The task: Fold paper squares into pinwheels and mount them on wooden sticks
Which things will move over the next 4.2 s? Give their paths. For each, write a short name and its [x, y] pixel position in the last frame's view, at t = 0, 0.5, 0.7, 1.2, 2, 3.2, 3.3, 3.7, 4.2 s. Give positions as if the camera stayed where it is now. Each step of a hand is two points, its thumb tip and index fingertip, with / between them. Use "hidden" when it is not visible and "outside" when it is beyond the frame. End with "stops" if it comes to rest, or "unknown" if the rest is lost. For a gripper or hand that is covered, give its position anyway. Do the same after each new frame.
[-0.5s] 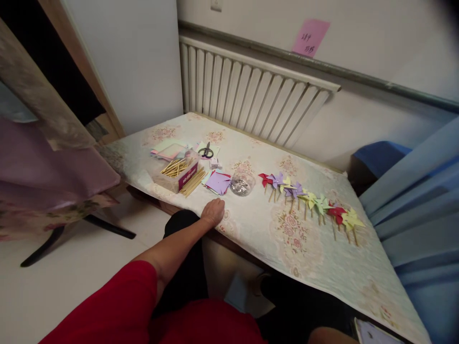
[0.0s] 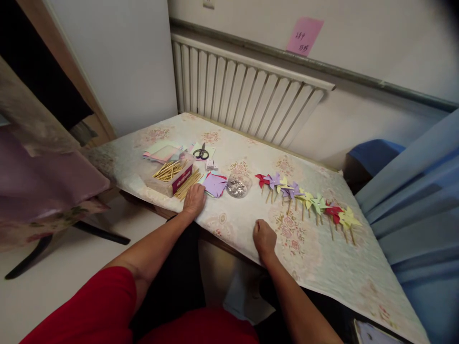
purple paper square: [214, 184] [214, 184] [214, 184] [216, 183] [209, 172] [242, 219] [241, 220] [247, 220] [247, 222]
left hand: [205, 194]/[206, 191] [209, 192]/[214, 187] [210, 191]/[214, 188] [214, 192]/[214, 189] [203, 174]/[204, 175] [235, 214]/[236, 213] [232, 212]/[234, 209] [247, 222]/[250, 215] [247, 225]/[250, 213]
right hand: [259, 223]/[256, 223] [257, 224]/[255, 224] [257, 223]/[255, 224] [257, 223]/[256, 224] [257, 223]/[256, 224] [259, 223]/[258, 223] [259, 223]/[258, 223] [259, 223]/[258, 223] [255, 225]/[249, 216]

